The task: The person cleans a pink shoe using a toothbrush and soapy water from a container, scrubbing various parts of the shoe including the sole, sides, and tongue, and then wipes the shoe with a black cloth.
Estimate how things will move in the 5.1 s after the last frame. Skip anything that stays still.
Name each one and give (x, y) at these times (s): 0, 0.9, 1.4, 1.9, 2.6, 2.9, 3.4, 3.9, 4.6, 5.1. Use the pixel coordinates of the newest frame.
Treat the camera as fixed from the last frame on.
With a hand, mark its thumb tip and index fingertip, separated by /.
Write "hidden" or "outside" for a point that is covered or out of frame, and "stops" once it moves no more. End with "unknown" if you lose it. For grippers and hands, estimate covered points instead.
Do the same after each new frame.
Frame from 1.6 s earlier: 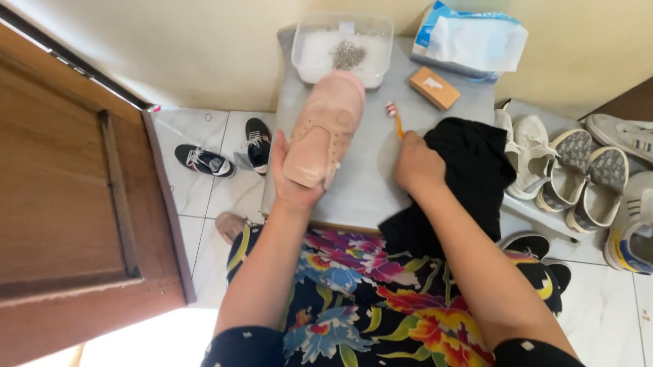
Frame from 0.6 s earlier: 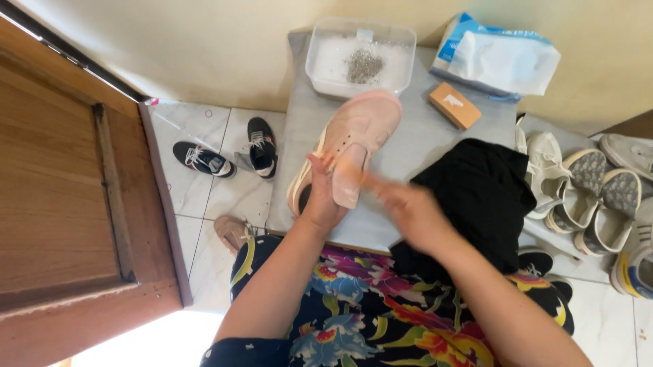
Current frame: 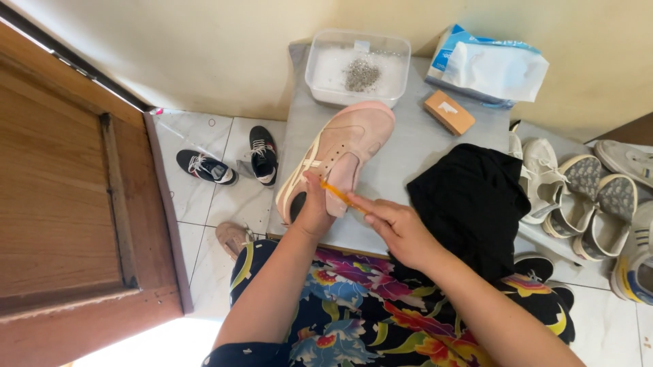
pink sneaker: (337, 156) (327, 157) (330, 152) (331, 154) (335, 153) (342, 159) (327, 162) (320, 167) (317, 170) (312, 172)
orange toothbrush: (341, 196) (375, 148) (336, 182) (370, 157) (357, 173) (344, 181) (386, 144) (377, 161) (376, 155) (350, 182)
left hand: (298, 169)/(348, 147) (283, 165)/(345, 140) (260, 165)/(328, 140) (258, 160)/(330, 138) (263, 162)/(331, 141) (286, 165)/(348, 150) (380, 209)/(359, 172) (376, 203)/(342, 191) (373, 203)/(337, 176) (362, 191)/(337, 163)
right hand: (365, 216)/(347, 202) (401, 182)/(388, 163) (367, 211)/(351, 198) (395, 184)/(387, 181) (382, 199)/(373, 195) (370, 211)/(358, 195) (411, 175)/(406, 181) (400, 188)/(392, 187) (402, 188)/(387, 170) (382, 218)/(373, 219)

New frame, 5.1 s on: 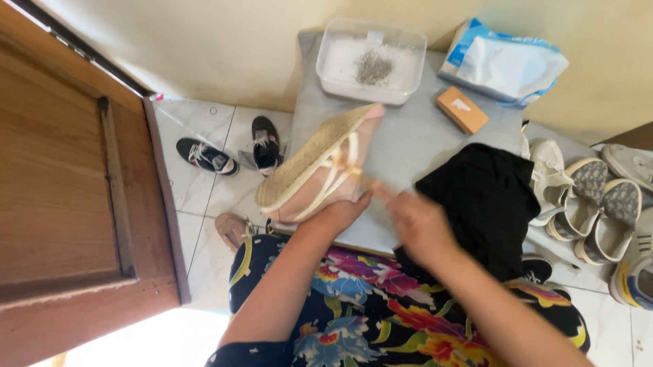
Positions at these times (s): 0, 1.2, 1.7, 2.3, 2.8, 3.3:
pink sneaker: (321, 165) (329, 167) (327, 165) (323, 172) (324, 174) (339, 177)
orange toothbrush: (362, 177) (358, 175) (382, 160) (368, 176) (399, 154) (372, 174)
left hand: (372, 187)/(347, 157) (390, 189)/(358, 154) (374, 188)/(364, 156) (380, 185)/(352, 157) (390, 188)/(356, 152) (382, 193)/(372, 169)
right hand: (393, 215)/(384, 216) (395, 204)/(375, 187) (412, 190)/(400, 186) (407, 200)/(387, 188) (433, 170)/(417, 158) (416, 185)/(392, 176)

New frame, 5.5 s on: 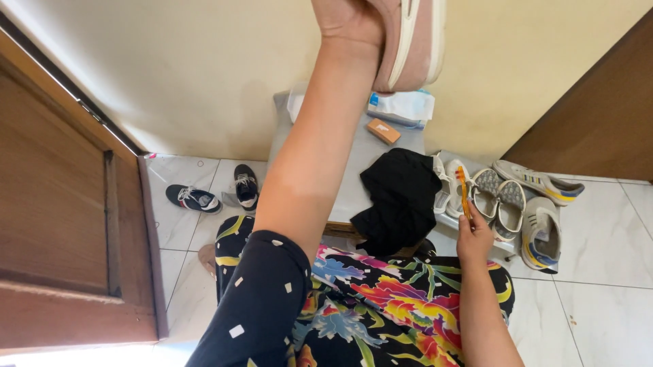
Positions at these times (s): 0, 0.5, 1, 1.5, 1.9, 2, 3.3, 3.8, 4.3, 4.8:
pink sneaker: (408, 36) (346, 114) (318, 177) (318, 177) (318, 177) (318, 177) (315, 175) (314, 172) stops
orange toothbrush: (464, 194) (456, 197) (451, 196) (448, 192) (389, 197) (379, 195) (387, 191) (390, 192) (386, 190) (385, 189)
left hand: outside (287, 85)/(336, 73) (266, 128)/(282, 146) (283, 225)/(274, 206) (291, 225)/(283, 204) (306, 224)/(293, 194) (298, 125)/(302, 112) (294, 124)/(298, 123) (299, 123)/(318, 124) (300, 126)/(318, 125)
right hand: (465, 216)/(472, 200) (457, 218)/(463, 203) (454, 219)/(459, 203) (449, 219)/(458, 200) (399, 219)/(400, 202) (391, 217)/(389, 200) (398, 213)/(397, 196) (401, 214)/(400, 198) (397, 211)/(396, 196) (396, 211)/(395, 195)

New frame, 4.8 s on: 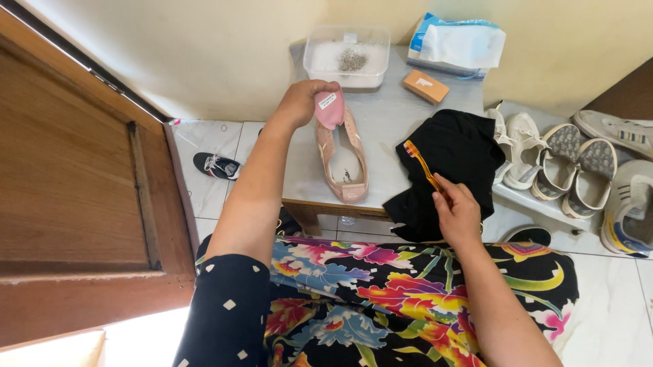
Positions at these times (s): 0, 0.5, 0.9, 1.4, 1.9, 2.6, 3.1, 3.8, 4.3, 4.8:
orange toothbrush: (424, 166) (431, 168) (437, 171) (448, 176) (474, 184) (458, 173) (432, 162) (379, 164) (380, 163) (416, 168)
left hand: (316, 93)/(340, 89) (326, 117)/(338, 102) (342, 179)/(343, 169) (324, 174)/(325, 168) (337, 143)/(354, 118) (321, 144)/(328, 142) (338, 159)/(346, 134) (314, 159)/(323, 154) (317, 156)/(327, 150) (320, 145)/(324, 137)
right hand: (437, 194)/(436, 175) (443, 197)/(443, 178) (449, 200)/(450, 181) (459, 205)/(461, 186) (484, 213)/(488, 194) (468, 201)/(472, 182) (443, 189)/(445, 170) (399, 188)/(392, 169) (397, 186)/(392, 169) (431, 194)/(428, 175)

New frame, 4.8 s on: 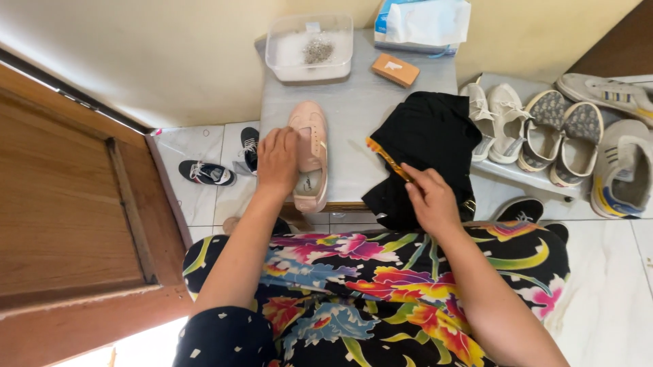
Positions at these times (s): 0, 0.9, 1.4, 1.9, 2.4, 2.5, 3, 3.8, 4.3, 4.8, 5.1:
pink sneaker: (310, 156) (311, 155) (304, 157) (303, 155) (295, 153) (297, 153) (307, 149) stops
orange toothbrush: (391, 160) (400, 165) (339, 159) (340, 161) (375, 142) (370, 125) (327, 35) (328, 55) (326, 28) (345, 65) (364, 114)
left hand: (292, 145)/(296, 138) (301, 133)/(298, 138) (282, 148)/(285, 145) (288, 151)/(291, 144) (277, 159)/(279, 139) (273, 154)/(282, 136) (234, 133)/(232, 117) (233, 133)/(232, 117) (232, 135)/(230, 119) (245, 141)/(240, 126) (293, 200)/(242, 164)
right hand: (409, 185)/(403, 165) (419, 192)/(415, 173) (365, 183)/(357, 163) (363, 184)/(357, 163) (392, 169)/(387, 147) (388, 152)/(382, 127) (345, 35)/(343, 35) (341, 50)/(338, 49) (349, 43)/(340, 32) (367, 84)/(358, 71) (381, 144)/(376, 125)

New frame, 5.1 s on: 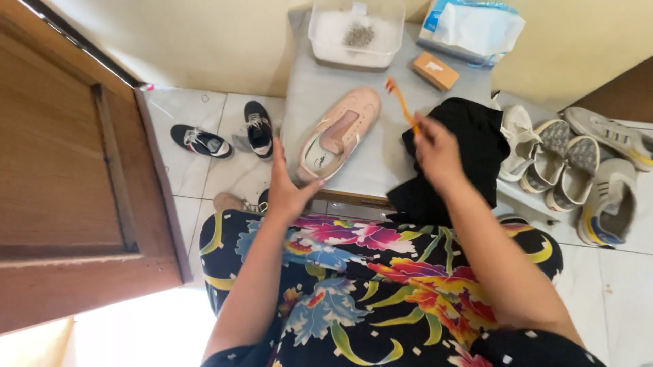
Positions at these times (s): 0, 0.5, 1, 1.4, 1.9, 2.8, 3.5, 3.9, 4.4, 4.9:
orange toothbrush: (404, 106) (362, 151) (379, 129) (365, 145) (367, 152) (378, 140) (375, 133) (376, 134) (380, 142) (375, 154)
left hand: (323, 185)/(273, 139) (282, 198)/(247, 171) (241, 265)/(209, 240) (245, 260)/(204, 242) (316, 178)/(305, 155) (335, 132)/(324, 130) (345, 148)/(331, 130) (344, 147)/(330, 129) (342, 147)/(327, 135) (340, 146)/(325, 132)
right hand: (416, 140)/(414, 120) (388, 175)/(372, 156) (405, 156)/(389, 136) (394, 162)/(373, 147) (391, 168)/(380, 159) (399, 162)/(391, 155) (396, 155)/(384, 138) (396, 156)/(384, 138) (397, 169)/(388, 148) (393, 180)/(383, 163)

